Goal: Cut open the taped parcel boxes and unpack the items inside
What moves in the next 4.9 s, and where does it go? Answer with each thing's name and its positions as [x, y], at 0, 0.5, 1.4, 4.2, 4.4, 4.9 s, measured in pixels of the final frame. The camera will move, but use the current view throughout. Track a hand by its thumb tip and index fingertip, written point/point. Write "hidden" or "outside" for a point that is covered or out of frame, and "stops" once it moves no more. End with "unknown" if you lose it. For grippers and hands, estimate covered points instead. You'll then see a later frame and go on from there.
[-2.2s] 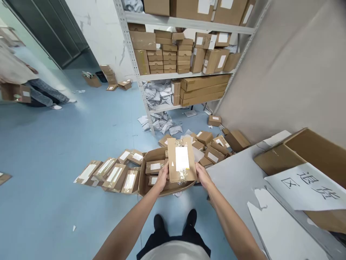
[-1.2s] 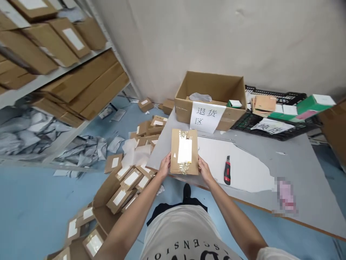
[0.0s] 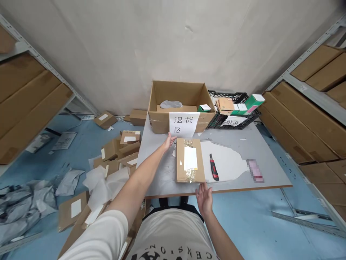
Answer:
taped cardboard parcel with white label: [190, 160] [190, 160] [185, 156] stops
left hand: [169, 132]/[178, 137] [169, 133]/[179, 139] [155, 168]/[165, 164] [160, 163]/[163, 161] [167, 171]/[167, 166] [167, 170]/[169, 168]
right hand: [212, 187]/[204, 178] [214, 182]/[202, 177] [205, 139]/[197, 148] unknown

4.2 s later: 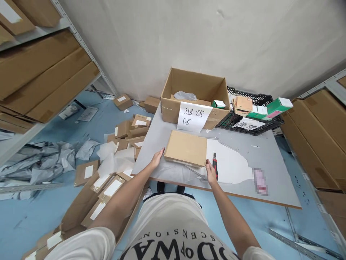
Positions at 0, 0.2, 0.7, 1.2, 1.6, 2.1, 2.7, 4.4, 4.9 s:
left hand: [163, 149]/[166, 148] [168, 158]/[169, 154] [168, 157]/[170, 155] [170, 143]/[172, 141] [170, 146]/[170, 144] [165, 145]/[166, 143] [166, 161]/[168, 157] [163, 154]/[166, 149] [172, 160]/[170, 151]

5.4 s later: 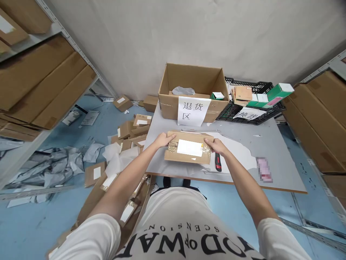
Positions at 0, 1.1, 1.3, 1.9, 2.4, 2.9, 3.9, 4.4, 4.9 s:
red and black utility knife: [218, 161] [217, 158] [216, 155] [217, 154] [187, 134] [175, 144] [177, 141] [176, 139] [183, 140]
left hand: [176, 136]/[172, 142] [170, 136]/[169, 144] [172, 151]/[168, 141] [181, 167]/[181, 154] [181, 168]/[181, 155] [181, 169]/[181, 155] [181, 169]/[181, 156] [182, 168]/[181, 155] [178, 163]/[181, 156]
right hand: [204, 140]/[205, 143] [216, 154]/[221, 153] [214, 162]/[221, 156] [216, 163]/[219, 156] [199, 142]/[193, 133] [191, 146]/[180, 143] [191, 145]/[179, 143] [188, 145]/[177, 144] [197, 146]/[185, 144]

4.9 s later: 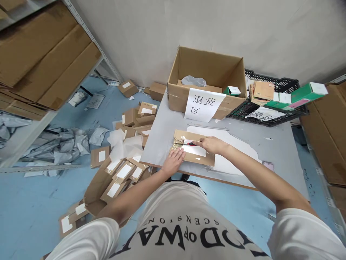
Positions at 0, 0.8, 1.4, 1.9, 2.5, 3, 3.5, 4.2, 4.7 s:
taped cardboard parcel with white label: [194, 149] [194, 148] [194, 148] [194, 147] [194, 147] [193, 136] stops
red and black utility knife: [196, 144] [215, 148] [229, 154] [238, 158] [223, 149] [217, 138] [219, 139] [222, 149] [224, 151]
left hand: [182, 161]/[186, 153] [182, 160]/[186, 152] [182, 160]/[187, 152] [183, 160]/[186, 152] [166, 137]/[173, 136] [167, 127]/[179, 127] [172, 129]/[176, 127] [188, 151]/[186, 127] [189, 149]/[186, 128]
right hand: [205, 146]/[192, 143] [225, 150]/[210, 147] [249, 158]/[229, 152] [252, 166]/[238, 156] [225, 152]/[222, 149] [219, 141]/[217, 139] [222, 142]/[220, 139] [225, 150]/[221, 146] [226, 151]/[221, 147]

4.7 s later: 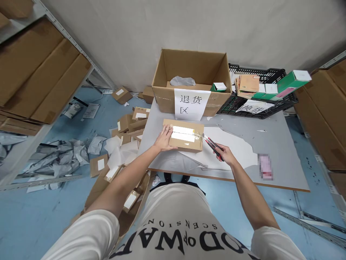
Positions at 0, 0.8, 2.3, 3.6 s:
red and black utility knife: [214, 148] [215, 153] [206, 144] [209, 127]
left hand: [178, 149]/[175, 128] [178, 150]/[175, 129] [158, 128]/[167, 132] [149, 149]/[158, 147]
right hand: [215, 148]/[211, 144] [217, 155]/[213, 151] [208, 147]/[207, 145] [211, 127]/[210, 126]

